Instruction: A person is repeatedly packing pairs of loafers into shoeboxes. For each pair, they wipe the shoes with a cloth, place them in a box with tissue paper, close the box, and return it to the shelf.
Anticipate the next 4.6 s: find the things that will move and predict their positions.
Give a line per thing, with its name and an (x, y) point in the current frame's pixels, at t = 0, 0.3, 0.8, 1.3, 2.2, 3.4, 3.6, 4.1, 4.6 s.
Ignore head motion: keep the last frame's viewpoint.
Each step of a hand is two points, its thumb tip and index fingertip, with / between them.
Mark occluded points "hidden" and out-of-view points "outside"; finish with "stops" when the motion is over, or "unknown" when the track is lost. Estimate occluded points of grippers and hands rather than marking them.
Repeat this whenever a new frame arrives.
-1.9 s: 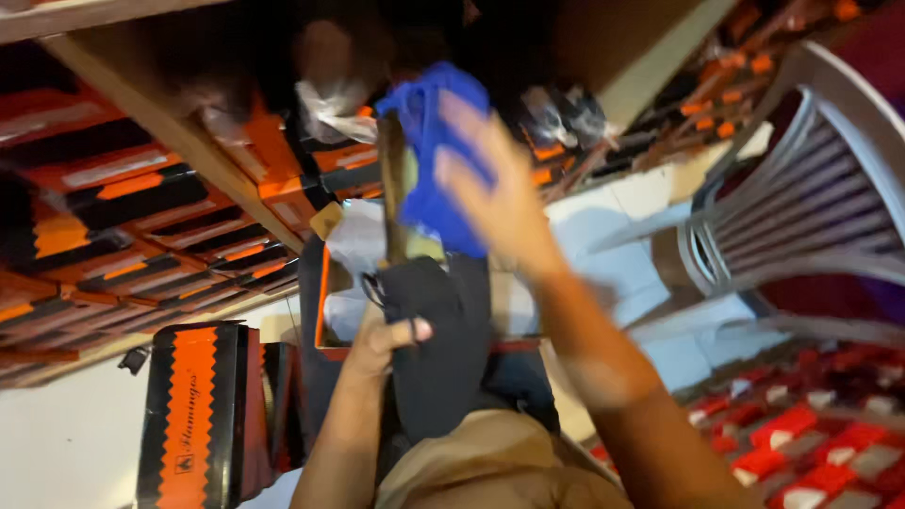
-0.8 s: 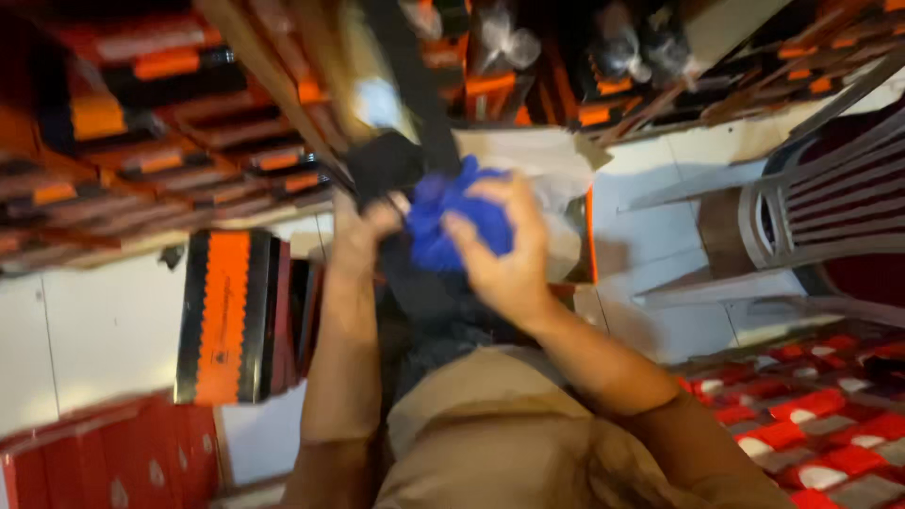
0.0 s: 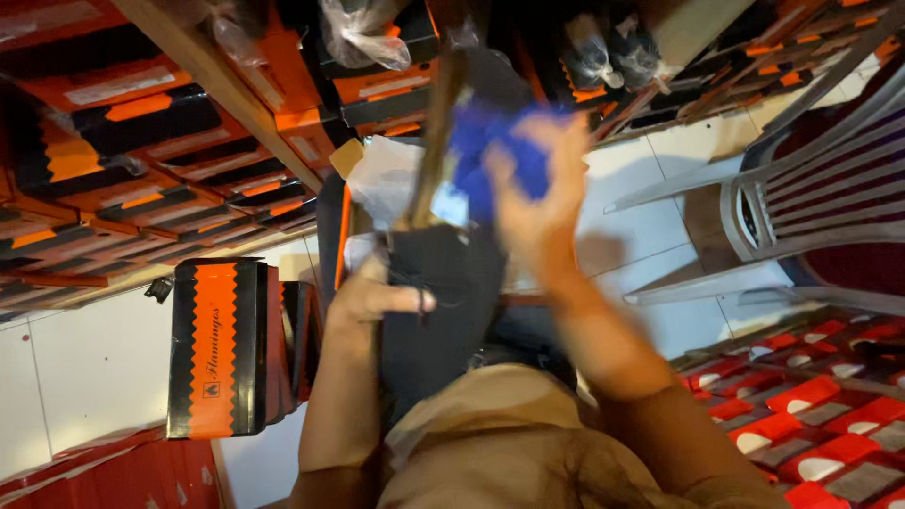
black loafer: (445, 247) (478, 268) (491, 329) (280, 228) (446, 353) (547, 173) (522, 202) (468, 173) (424, 150)
blue cloth: (506, 153) (586, 135) (516, 81) (448, 2) (437, 42) stops
white tissue paper: (389, 191) (389, 191) (389, 191) (389, 191) (389, 191) (421, 239) (419, 240) (395, 240) (388, 257)
left hand: (428, 305)/(435, 245) (451, 322)/(475, 245) (386, 408)/(486, 279) (225, 335)/(227, 287) (397, 407)/(487, 303) (434, 249)/(440, 254) (432, 248)/(424, 285) (426, 249)/(440, 227) (410, 253)/(377, 153)
right hand: (498, 164)/(516, 145) (597, 126)/(606, 123) (539, 49)/(543, 46) (433, 7)/outside (552, 374)/(473, 294) (666, 227)/(619, 164) (627, 236)/(577, 183) (570, 246)/(528, 188) (498, 259)/(473, 217)

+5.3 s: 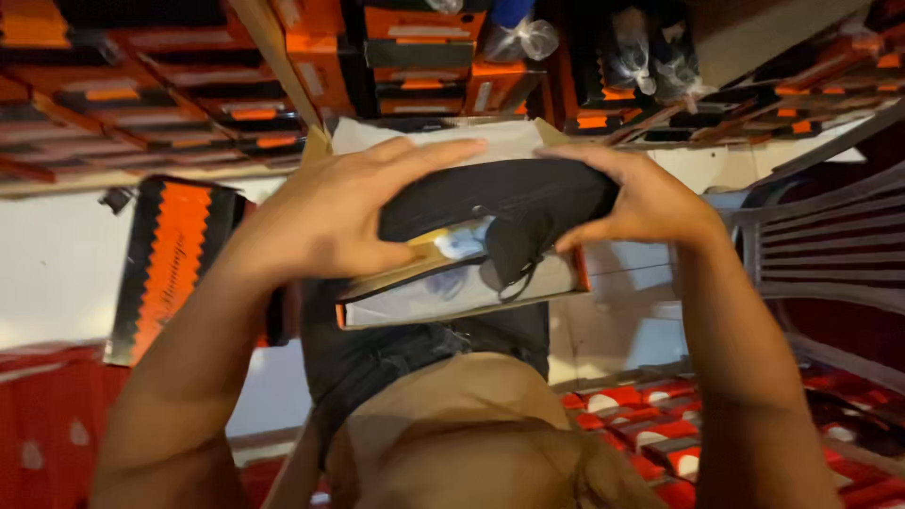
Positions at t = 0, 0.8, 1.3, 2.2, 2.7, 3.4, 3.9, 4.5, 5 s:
black loafer: (488, 219) (475, 178) (451, 207) (575, 167) (468, 209) (455, 213) (448, 231) (449, 225) (437, 223)
white tissue paper: (452, 283) (477, 261) (488, 270) (459, 254) (477, 274) (485, 279) (477, 287) (431, 273) (426, 281)
left hand: (426, 260)/(486, 154) (508, 302)/(479, 261) (502, 318)/(468, 292) (459, 307)/(433, 260) (456, 347)/(453, 253) (478, 325)/(461, 257) (469, 336)/(462, 260) (515, 350)/(525, 289) (535, 328)/(560, 285)
right hand: (570, 258)/(551, 162) (551, 232)/(567, 161) (527, 245)/(535, 182) (664, 209)/(685, 123) (549, 239)/(558, 178) (546, 240)/(535, 180) (530, 244)/(520, 193) (532, 245)/(527, 196) (515, 270)/(485, 195)

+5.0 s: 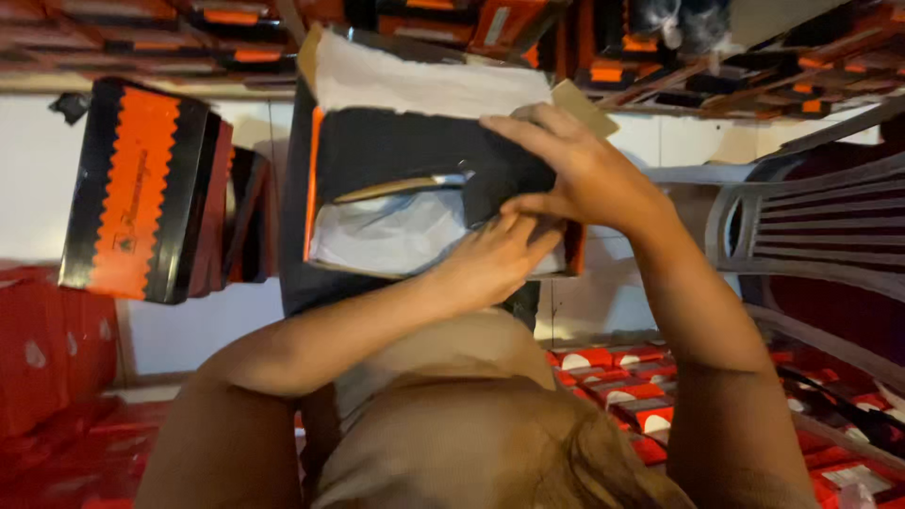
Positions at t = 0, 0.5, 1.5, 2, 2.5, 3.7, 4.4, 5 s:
black loafer: (431, 163) (445, 171) (484, 168) (451, 179) (436, 177) (436, 177) hidden hidden
black and orange Flamingos shoebox: (445, 184) (459, 182) (479, 181) (460, 187) (439, 185) stops
white tissue paper: (410, 229) (421, 222) (462, 217) (445, 233) (449, 233) (426, 115) (442, 196) (446, 200)
left hand: (519, 288)/(551, 245) (512, 315)/(542, 273) (395, 129)/(397, 87) (348, 139)/(353, 128) (354, 248)/(337, 239) (365, 85)/(353, 62) (361, 264)/(346, 245) (358, 284)/(343, 225)
right hand: (509, 224)/(487, 136) (509, 236)/(496, 159) (653, 177)/(651, 135) (569, 165)/(624, 125) (555, 218)/(566, 215) (479, 118)/(506, 103) (540, 241)/(536, 240) (534, 274)/(529, 257)

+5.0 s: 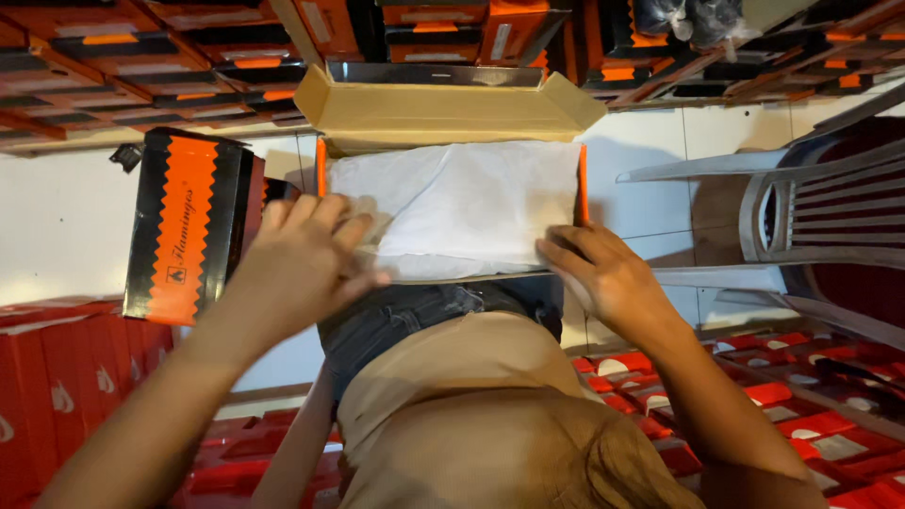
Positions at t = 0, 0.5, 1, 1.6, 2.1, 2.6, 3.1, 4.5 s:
left hand: (380, 294)/(362, 239) (344, 258)/(353, 257) (300, 96)/(314, 77) (261, 85)/(322, 98) (449, 264)/(435, 181) (369, 269)/(437, 223) (406, 287)/(459, 252) (355, 200)/(308, 167)
right hand: (552, 273)/(545, 257) (554, 275)/(567, 280) (639, 107)/(624, 111) (666, 101)/(604, 121) (515, 240)/(540, 171) (552, 283)/(532, 233) (549, 286)/(555, 244) (571, 179)/(572, 149)

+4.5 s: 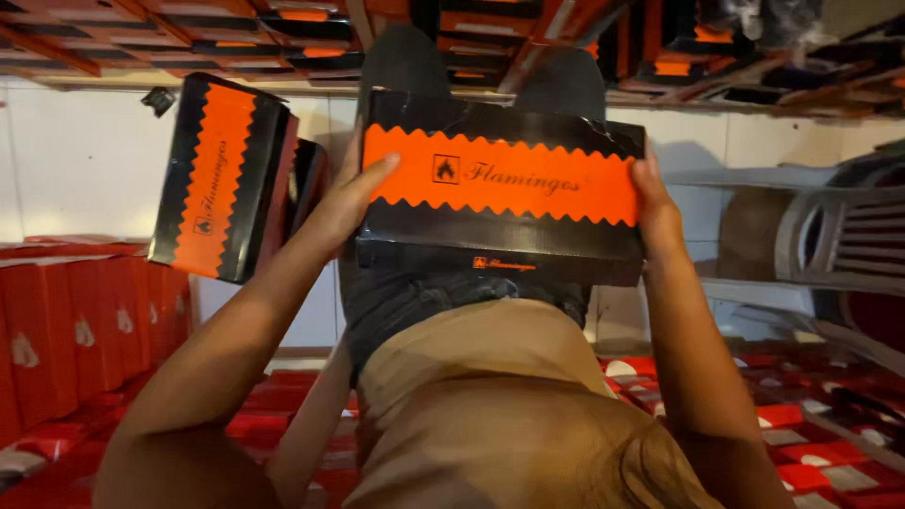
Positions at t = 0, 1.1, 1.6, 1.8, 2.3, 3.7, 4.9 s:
black and orange Flamingos shoebox: (502, 181) (191, 157) (172, 138) stops
black and orange Flamingos shoebox: hidden hidden hidden hidden outside (610, 52) (599, 84)
left hand: (407, 163)/(359, 124) (152, 233)/(123, 261) (369, 97)/(342, 70) (457, 96)/(431, 35) (467, 90)/(444, 35) (458, 100)/(450, 44) unknown
right hand: (629, 171)/(633, 140) (590, 139)/(587, 131) (541, 155)/(556, 112) (543, 142)/(563, 101) (626, 85)/(606, 98) (601, 118)/(590, 122) (599, 134)/(586, 135)

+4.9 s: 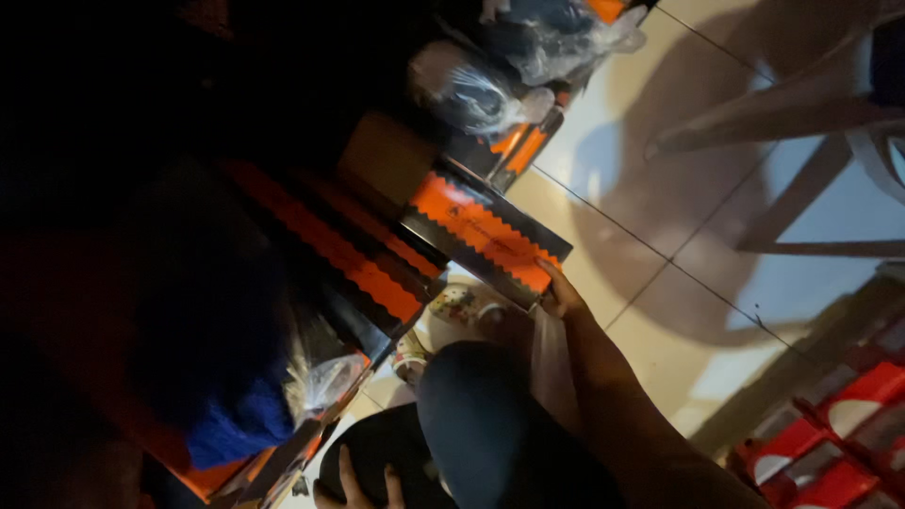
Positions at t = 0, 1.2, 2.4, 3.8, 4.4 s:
blue cloth: (226, 396) (226, 396) (246, 400) outside outside
black and orange Flamingos shoebox: (484, 238) (631, 351) outside outside outside
right hand: (534, 260)/(529, 259) (793, 442)/(742, 371) (218, 434)/(179, 376) outside outside

